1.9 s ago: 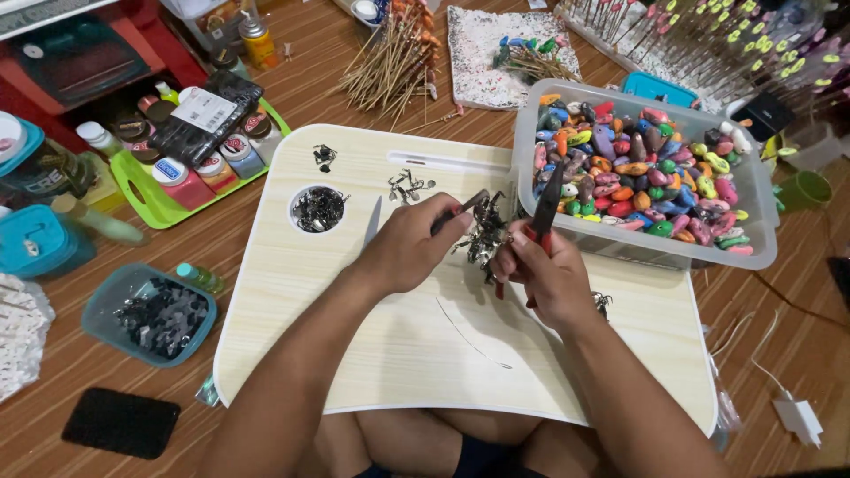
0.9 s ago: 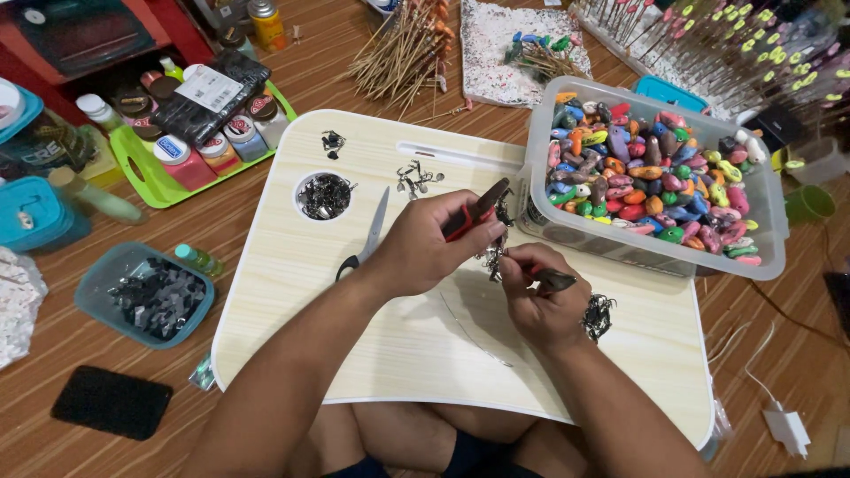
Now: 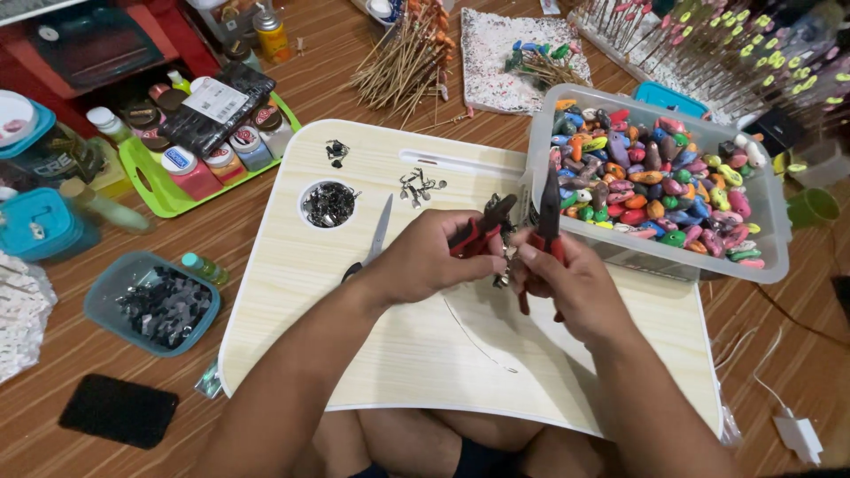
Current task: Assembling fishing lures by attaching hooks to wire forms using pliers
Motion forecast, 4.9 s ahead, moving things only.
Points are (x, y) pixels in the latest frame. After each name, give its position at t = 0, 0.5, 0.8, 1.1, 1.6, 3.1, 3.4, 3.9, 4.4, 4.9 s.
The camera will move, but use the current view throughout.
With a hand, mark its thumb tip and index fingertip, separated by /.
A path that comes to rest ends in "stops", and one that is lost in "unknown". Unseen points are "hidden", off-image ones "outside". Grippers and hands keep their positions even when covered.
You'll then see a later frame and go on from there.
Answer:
red and black handled pliers: (475, 231) (468, 230) (470, 234) (474, 237) (471, 235) (470, 235) (474, 235) (473, 228) (451, 210) (393, 181)
red handled long-nose pliers: (547, 239) (549, 267) (551, 268) (550, 269) (546, 269) (549, 256) (550, 265) (544, 276) stops
small hook with swivel and spinner blade: (509, 252) (498, 234) (500, 237) (501, 241) (497, 239) (503, 252) (503, 253) (501, 255) (475, 238) (421, 213)
left hand: (497, 266)/(496, 255) (491, 248)/(500, 226) (492, 251)/(504, 230) (492, 252)/(508, 230) (492, 250)/(509, 230) (488, 256)/(494, 247) (485, 257)/(488, 250) (491, 248)/(494, 243) (474, 234)/(479, 224) (413, 208)/(414, 191)
right hand: (525, 251)/(513, 242) (552, 287)/(530, 251) (553, 286)/(536, 255) (552, 291)/(532, 258) (543, 286)/(528, 258) (514, 267)/(514, 250) (512, 267)/(513, 250) (506, 268)/(510, 259) (508, 268)/(511, 255) (515, 266)/(512, 247)

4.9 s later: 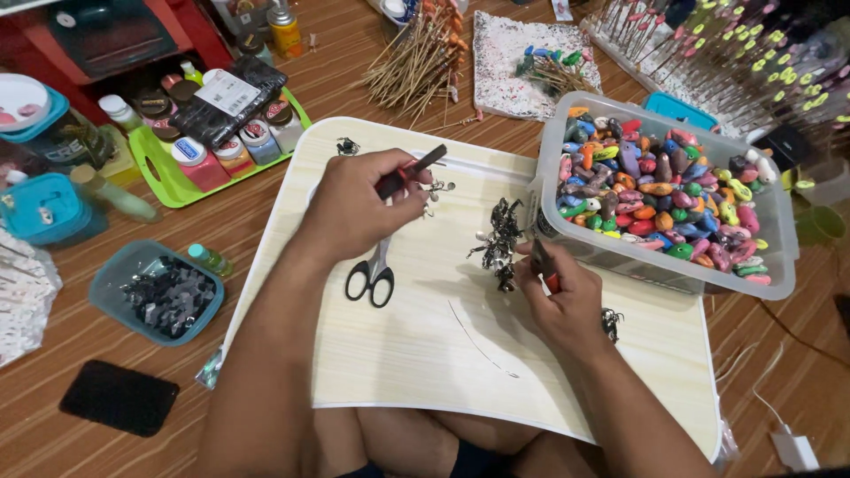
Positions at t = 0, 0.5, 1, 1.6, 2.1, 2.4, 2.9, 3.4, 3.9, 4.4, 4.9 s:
red and black handled pliers: (401, 177) (357, 162) (396, 188) (486, 268) (481, 249) (481, 248) (497, 248) (502, 247) (508, 257) (501, 257) (496, 259)
red handled long-nose pliers: (546, 272) (562, 261) (582, 252) (568, 253) (564, 256) (563, 257) (555, 266) (584, 267) (592, 278) (585, 288) (584, 289)
small hook with swivel and spinner blade: hidden hidden hidden hidden hidden hidden (513, 257) (540, 259) (546, 262) stops
left hand: (419, 205)/(421, 188) (356, 181)/(353, 171) (400, 204)/(402, 194) (486, 278)/(480, 262) (486, 264)/(475, 256) (480, 258)/(470, 253) (515, 260)/(506, 255) (510, 253)/(512, 262) (507, 257)/(511, 275) (505, 267)/(505, 268) (501, 270)/(498, 270)
right hand: (518, 267)/(516, 248) (533, 258)/(531, 240) (554, 254)/(550, 238) (547, 268)/(539, 259) (548, 271)/(538, 257) (544, 269)/(535, 256) (515, 268)/(523, 257) (551, 254)/(549, 257) (561, 260)/(558, 266) (557, 267)/(559, 270) (554, 268)/(558, 270)

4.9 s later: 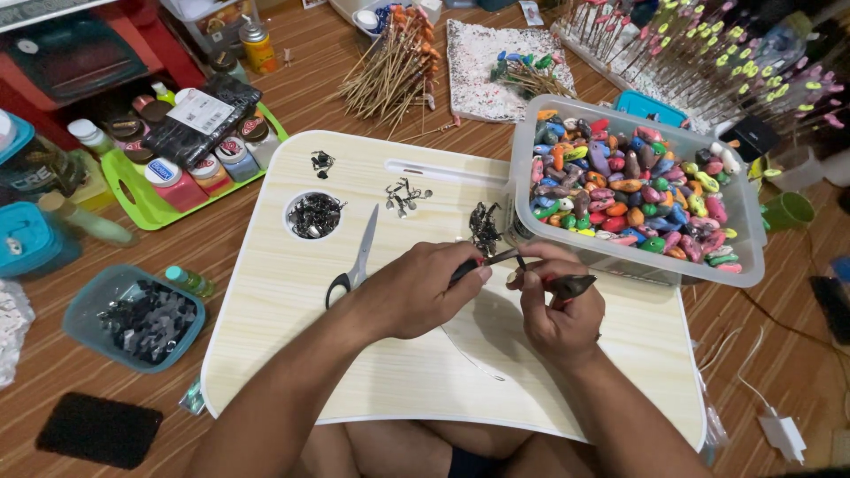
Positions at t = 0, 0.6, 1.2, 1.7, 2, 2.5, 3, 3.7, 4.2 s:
red and black handled pliers: (473, 264) (469, 264) (418, 227) (419, 227) (415, 224) (421, 235) (423, 237) (441, 238) (438, 237)
red handled long-nose pliers: (560, 288) (556, 286) (502, 269) (500, 282) (489, 290) (478, 297) (480, 294) (496, 291) (489, 293)
small hook with swivel and spinner blade: (519, 270) (514, 269) (461, 233) (459, 233) (458, 228) (459, 236) (464, 236) (485, 237) (481, 237)
left hand: (477, 275)/(476, 275) (478, 272)/(472, 275) (436, 230)/(406, 236) (437, 230)/(407, 238) (435, 227)/(408, 237) (444, 239)/(409, 248) (445, 242)/(413, 249) (465, 241)/(438, 244) (461, 237)/(434, 246)
right hand: (530, 269)/(534, 271) (527, 270)/(529, 273) (494, 286)/(481, 257) (498, 296)/(496, 239) (491, 308)/(494, 242) (479, 315)/(480, 244) (479, 314)/(477, 244) (504, 300)/(503, 245) (492, 304)/(499, 246)

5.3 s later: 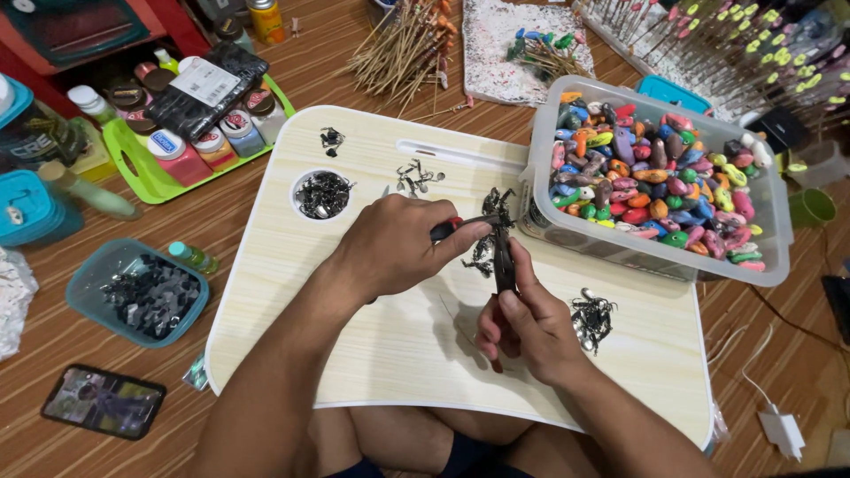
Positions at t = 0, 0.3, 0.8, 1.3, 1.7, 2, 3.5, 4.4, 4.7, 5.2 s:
red and black handled pliers: (450, 226) (456, 230) (441, 223) (425, 215) (426, 218) (431, 221) (442, 224) (484, 252) (484, 240) (474, 239)
red handled long-nose pliers: (506, 287) (514, 293) (494, 300) (537, 279) (544, 267) (539, 267) (544, 271) (573, 288) (592, 257) (594, 256)
small hook with swivel and spinner blade: (498, 226) (504, 230) (484, 229) (469, 223) (471, 226) (475, 230) (484, 229) (527, 263) (545, 264) (549, 268)
left hand: (478, 229)/(446, 239) (486, 231)/(453, 242) (469, 229)/(430, 234) (449, 220)/(417, 226) (452, 223)/(419, 231) (460, 227)/(424, 234) (469, 227)/(432, 234) (512, 259)/(480, 265) (507, 252)/(483, 246) (495, 250)/(467, 244)
right hand: (513, 294)/(515, 236) (523, 302)/(525, 239) (484, 330)/(499, 239) (530, 286)/(509, 256) (528, 288)/(518, 252) (529, 283)/(514, 246) (548, 290)/(534, 237) (539, 277)/(539, 268) (572, 259)/(561, 259) (574, 256)/(563, 259)

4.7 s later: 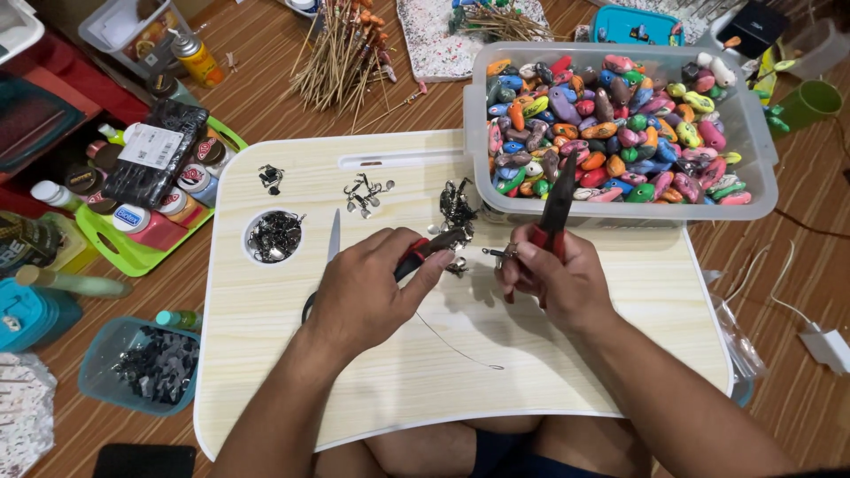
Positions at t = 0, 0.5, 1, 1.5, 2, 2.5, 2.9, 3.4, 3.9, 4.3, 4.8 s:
red and black handled pliers: (420, 251) (415, 250) (422, 259) (415, 258) (412, 256) (420, 253) (418, 254) (414, 249) (254, 205) (237, 202) (249, 208)
red handled long-nose pliers: (546, 235) (547, 233) (532, 283) (514, 294) (515, 284) (512, 278) (513, 265) (507, 272) (509, 257) (516, 242) (517, 239)
small hook with swivel and spinner blade: (499, 254) (504, 257) (471, 272) (456, 279) (454, 274) (455, 271) (455, 266) hidden hidden hidden hidden
left hand: (443, 259)/(424, 255) (436, 256)/(411, 256) (457, 266)/(449, 268) (444, 259)/(441, 262) (438, 259)/(438, 254) (434, 264)/(437, 250) (432, 265)/(428, 249) (426, 270)/(427, 257) (260, 219)/(258, 217) (245, 213)/(243, 210) (249, 229)/(246, 227)
right hand: (525, 243)/(516, 244) (525, 240)/(518, 244) (487, 277)/(490, 272) (470, 282)/(473, 281) (475, 279)/(475, 274) (477, 279)/(478, 271) (477, 270)/(479, 264) (474, 273)/(475, 268) (478, 262)/(478, 254) (485, 247)/(481, 243) (492, 244)/(482, 240)

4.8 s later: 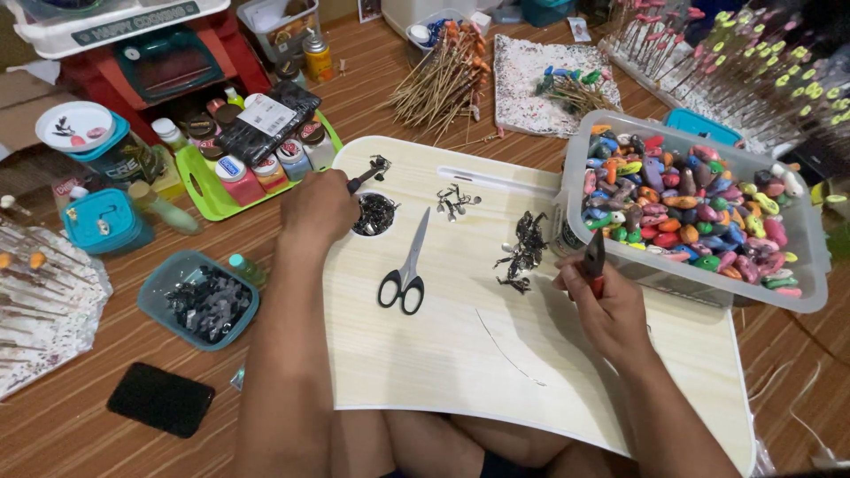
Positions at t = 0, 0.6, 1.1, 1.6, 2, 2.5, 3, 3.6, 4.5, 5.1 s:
red and black handled pliers: (353, 183) (455, 216) (512, 263) (508, 279) (511, 264) (526, 270) (530, 275) (524, 260) (515, 272) (466, 231)
red handled long-nose pliers: (592, 271) (579, 274) (577, 276) (578, 278) (581, 278) (583, 292) (584, 291) (598, 295) (592, 303) (560, 281)
small hook with swivel and spinner blade: hidden hidden hidden hidden (522, 282) (550, 286) (547, 290) (558, 276) (557, 279) (505, 241)
left hand: (349, 200)/(343, 199) (459, 231)/(461, 228) (503, 274)/(511, 253) (511, 291)/(511, 279) (511, 281)/(517, 266) (543, 288)/(542, 275) (545, 290)/(543, 279) (534, 274)/(532, 265) (521, 283)/(510, 282) (481, 237)/(451, 243)
right hand: (568, 270)/(558, 264) (552, 285)/(556, 272) (550, 284)/(553, 272) (553, 286)/(555, 271) (556, 285)/(557, 272) (539, 289)/(553, 282) (546, 287)/(558, 287) (565, 280)/(567, 282) (565, 283)/(564, 291) (545, 294)/(537, 265)

